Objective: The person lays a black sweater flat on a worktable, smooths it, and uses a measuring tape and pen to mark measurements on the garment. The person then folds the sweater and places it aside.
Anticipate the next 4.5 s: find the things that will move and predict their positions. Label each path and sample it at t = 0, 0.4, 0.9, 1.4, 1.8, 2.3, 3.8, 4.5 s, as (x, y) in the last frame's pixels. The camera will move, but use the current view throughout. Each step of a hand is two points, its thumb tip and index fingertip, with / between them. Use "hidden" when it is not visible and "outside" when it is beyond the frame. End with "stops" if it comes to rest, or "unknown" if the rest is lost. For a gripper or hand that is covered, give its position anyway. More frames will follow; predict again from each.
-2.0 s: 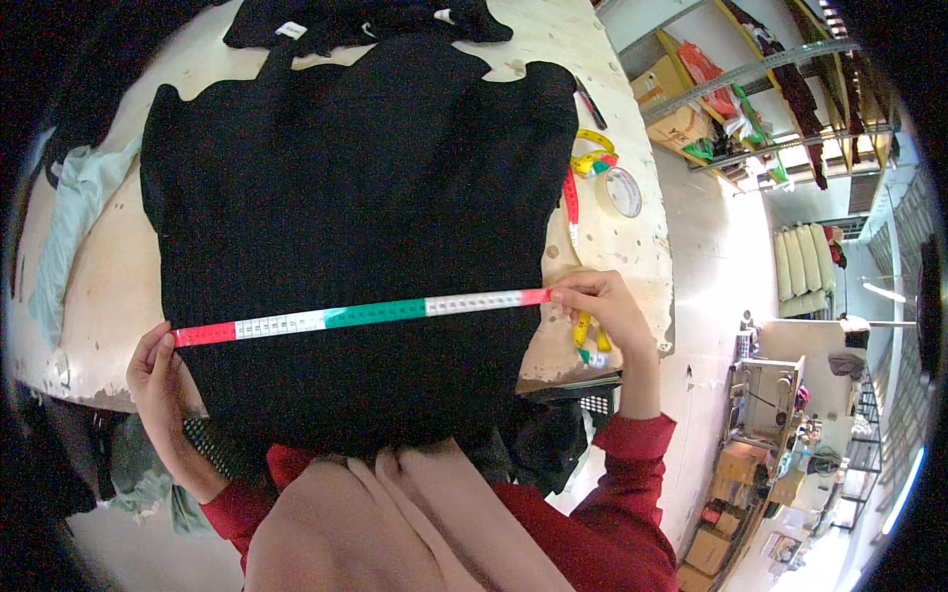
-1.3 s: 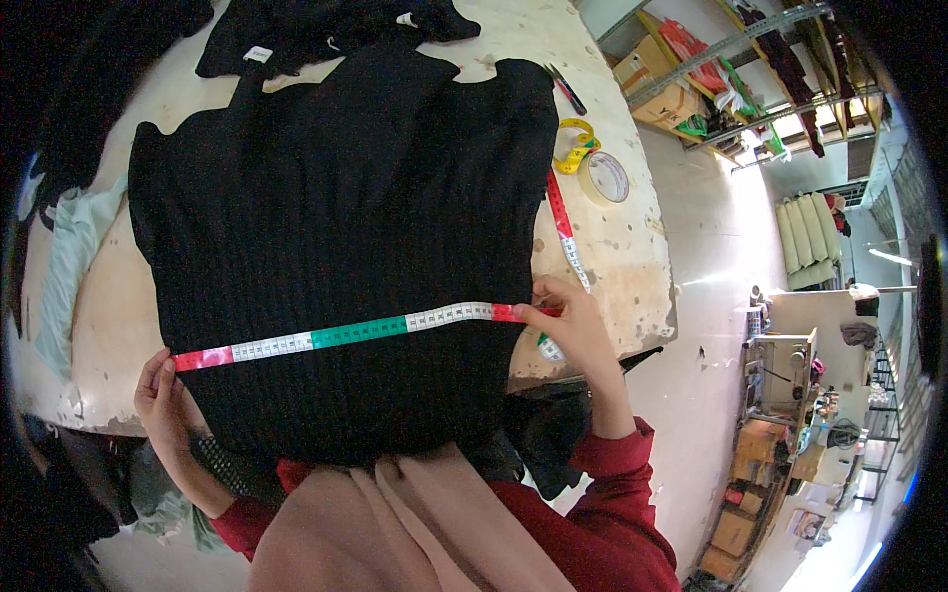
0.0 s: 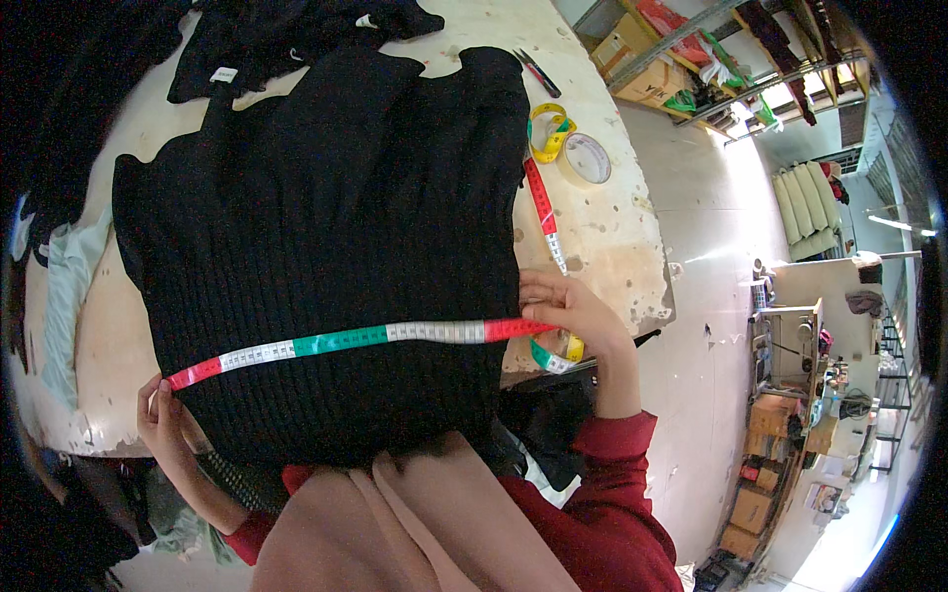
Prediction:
black ribbed sweater: (326, 259) (340, 240) (324, 242) (324, 245) (326, 248) (324, 246) (320, 250) (314, 240)
multicolored measuring tape: (348, 339) (380, 338) (453, 326) (442, 344) (448, 343) (440, 353) stops
left hand: (162, 386)/(161, 378) (317, 283)/(329, 264) (510, 242)/(487, 252) (513, 245)/(496, 259) (511, 256)/(497, 256) (506, 256)/(519, 237) (503, 188)/(496, 168) (502, 142)/(496, 153)
right hand: (526, 300)/(514, 278) (523, 320)/(519, 282) (511, 299)/(527, 284) (518, 270)/(519, 274) (529, 264)/(524, 266) (525, 268)/(529, 264) (505, 288)/(520, 290) (519, 216)/(526, 220)

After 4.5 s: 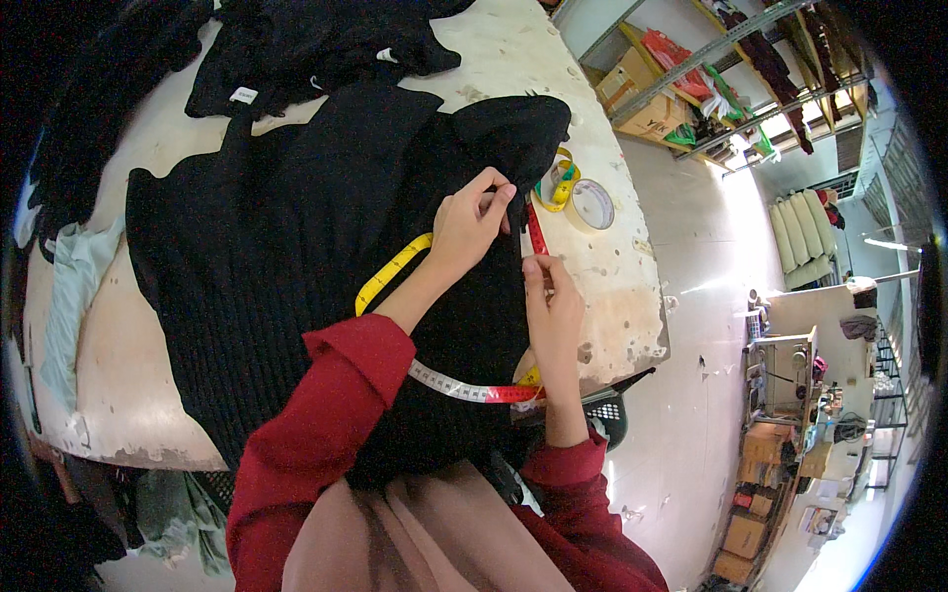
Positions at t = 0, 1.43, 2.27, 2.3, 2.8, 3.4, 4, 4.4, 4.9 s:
multicolored measuring tape: (441, 383) (432, 380) (393, 401) (365, 410) (349, 440) (351, 442) (365, 362) stops
left hand: (512, 187)/(506, 196) (516, 220)/(519, 208) (166, 377)/(161, 358) (174, 392)/(170, 373) (194, 398)/(181, 379) (200, 391)/(191, 382) (178, 396)/(174, 396) stops
right hand: (526, 260)/(531, 263) (488, 329)/(514, 276) (254, 298)/(267, 300) (229, 308)/(240, 311) (223, 388)/(234, 397) (226, 396)/(238, 392) (541, 339)/(536, 332) (519, 334)/(529, 322) (523, 328)/(546, 308)

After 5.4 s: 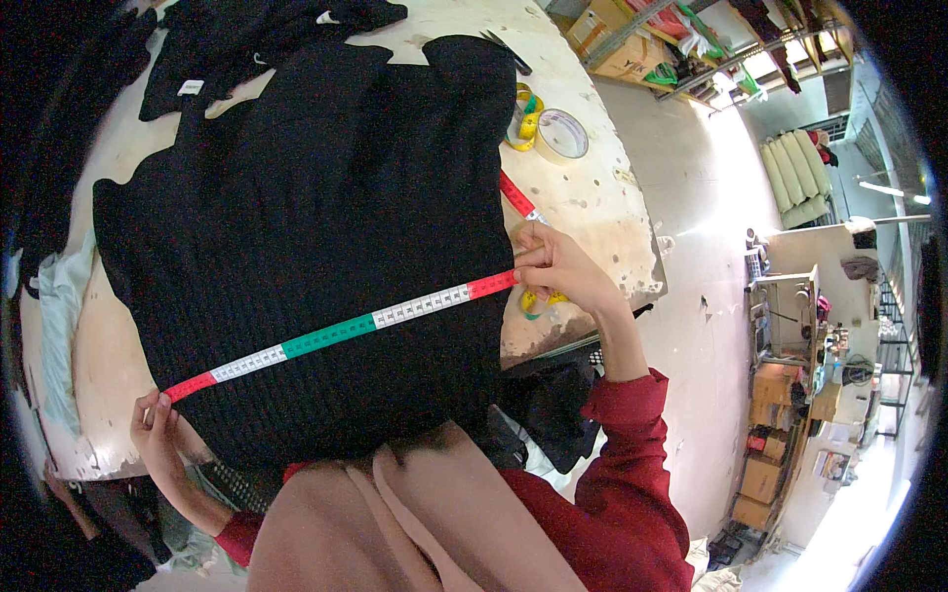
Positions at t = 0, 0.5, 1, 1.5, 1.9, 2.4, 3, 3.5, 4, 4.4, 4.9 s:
multicolored measuring tape: (332, 334) (331, 334) (342, 335) (405, 293) (342, 321) (342, 324) (341, 315) (324, 316) (267, 264) (364, 341) (354, 353)
masking tape roll: (561, 135) (561, 135) (561, 135) (570, 135) (429, 158) (300, 207) (317, 206) (253, 217) (327, 240) (587, 152) (582, 181)
small piece of masking tape: hidden hidden hidden hidden hidden hidden hidden (289, 217) (360, 48) (326, 101) (297, 161)
left hand: (161, 397)/(157, 392) (159, 396)/(156, 390) (170, 397)/(165, 389) (202, 341)/(198, 341) (235, 212)/(254, 189) (329, 248)/(335, 241) (331, 249)/(321, 204) (297, 226)/(291, 212) (362, 305)/(377, 273) (329, 297)/(341, 252) (348, 248)/(366, 207)
right hand: (520, 282)/(526, 253) (519, 281)/(520, 255) (524, 275)/(519, 245) (576, 167)/(575, 151) (445, 137)/(435, 146) (335, 201)/(324, 170) (352, 178)/(353, 168) (334, 219)/(338, 213) (378, 129)/(403, 67) (564, 163)/(590, 124) (334, 166)/(323, 146)

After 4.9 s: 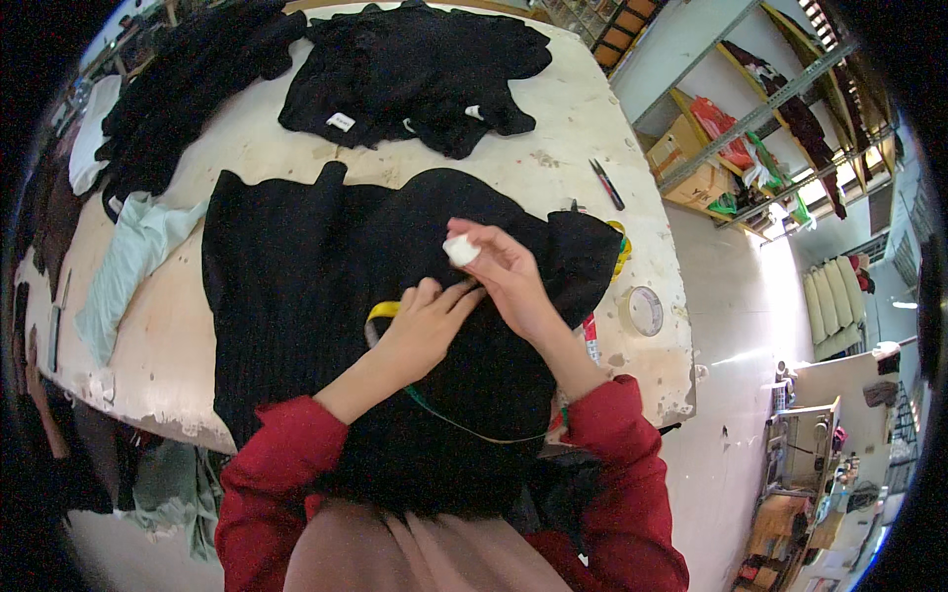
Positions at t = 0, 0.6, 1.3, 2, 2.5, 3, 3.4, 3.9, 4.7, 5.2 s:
black ribbed sweater: (393, 318) (393, 318) (391, 315) (372, 301) stops
multicolored measuring tape: (432, 411) (438, 400) (443, 408) (428, 406) (436, 408) (435, 411) (431, 410) (440, 411) (449, 403) (454, 406)
small piece of masking tape: (461, 250) (469, 280) (459, 285) stops
black pen: (573, 206) (573, 206) (573, 206) (570, 213) (570, 212) (620, 198) (611, 204) (625, 204) (701, 232) (489, 234)
left hand: (453, 324)/(477, 295) (438, 334)/(461, 295) (442, 341)/(462, 309) (431, 341)/(451, 307) (435, 339)/(452, 306) (435, 343)/(453, 309) (433, 342)/(453, 308) (440, 344)/(462, 304) (452, 335)/(471, 297) (454, 357)/(470, 308)
right hand: (470, 257)/(464, 237) (473, 289)/(479, 268) (485, 244)/(509, 212) (573, 212)/(593, 220) (559, 214)/(577, 218) (644, 186)/(643, 185) (616, 186)/(626, 179) (619, 213)/(622, 198) (689, 177)/(681, 159) (467, 179)/(482, 167)

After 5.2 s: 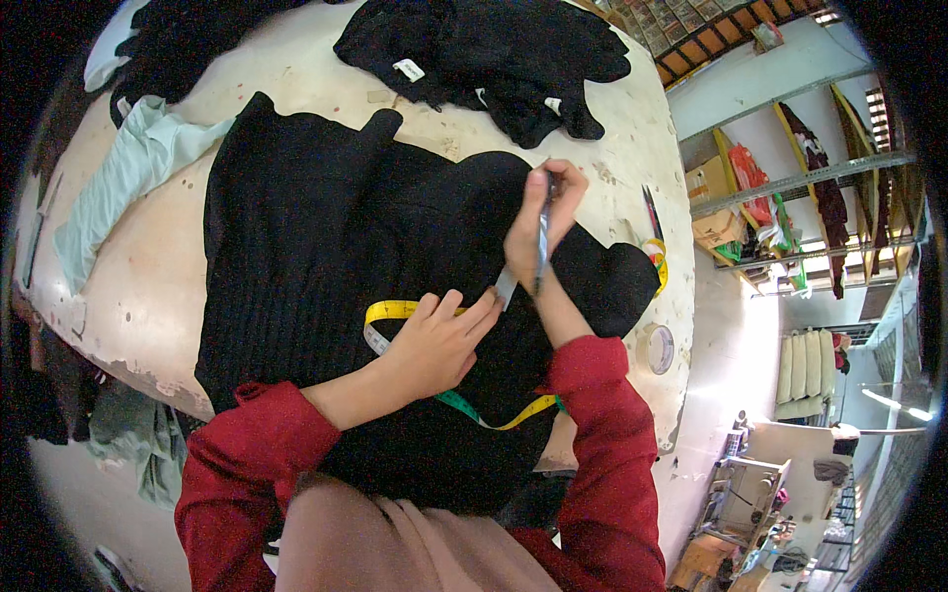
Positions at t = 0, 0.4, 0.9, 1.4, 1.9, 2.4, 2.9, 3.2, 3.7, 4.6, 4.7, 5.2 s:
black pen: (542, 237) (561, 269) (556, 262) (548, 263) (550, 264) (549, 261) (555, 260) (552, 258) (565, 252) (555, 249) stops
right hand: (531, 171)/(548, 162) (485, 268)/(508, 278) (485, 266)/(509, 281) (486, 269)/(508, 280) (489, 266)/(510, 278) (491, 260)/(511, 276) (494, 257)/(514, 274) (493, 256)/(512, 273) (500, 250)/(515, 269) (496, 248)/(514, 263) stops

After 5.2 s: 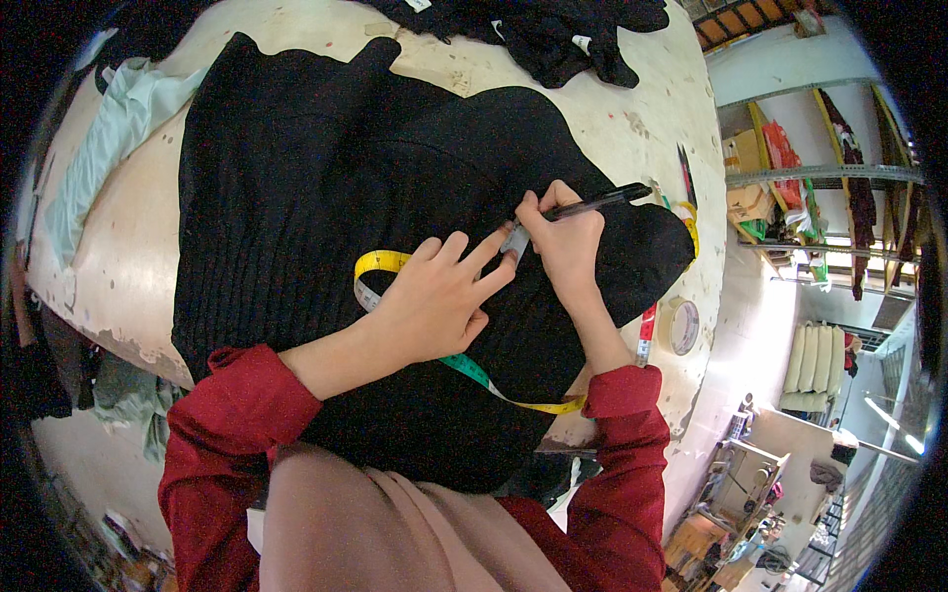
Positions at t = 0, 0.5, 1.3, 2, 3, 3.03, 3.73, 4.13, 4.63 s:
right hand: (524, 196)/(540, 217) (526, 196)/(541, 215) (535, 189)/(549, 217) (512, 217)/(532, 237) (520, 210)/(538, 239) (521, 211)/(539, 239) (530, 203)/(547, 231) (533, 205)/(547, 228) (532, 201)/(549, 224)

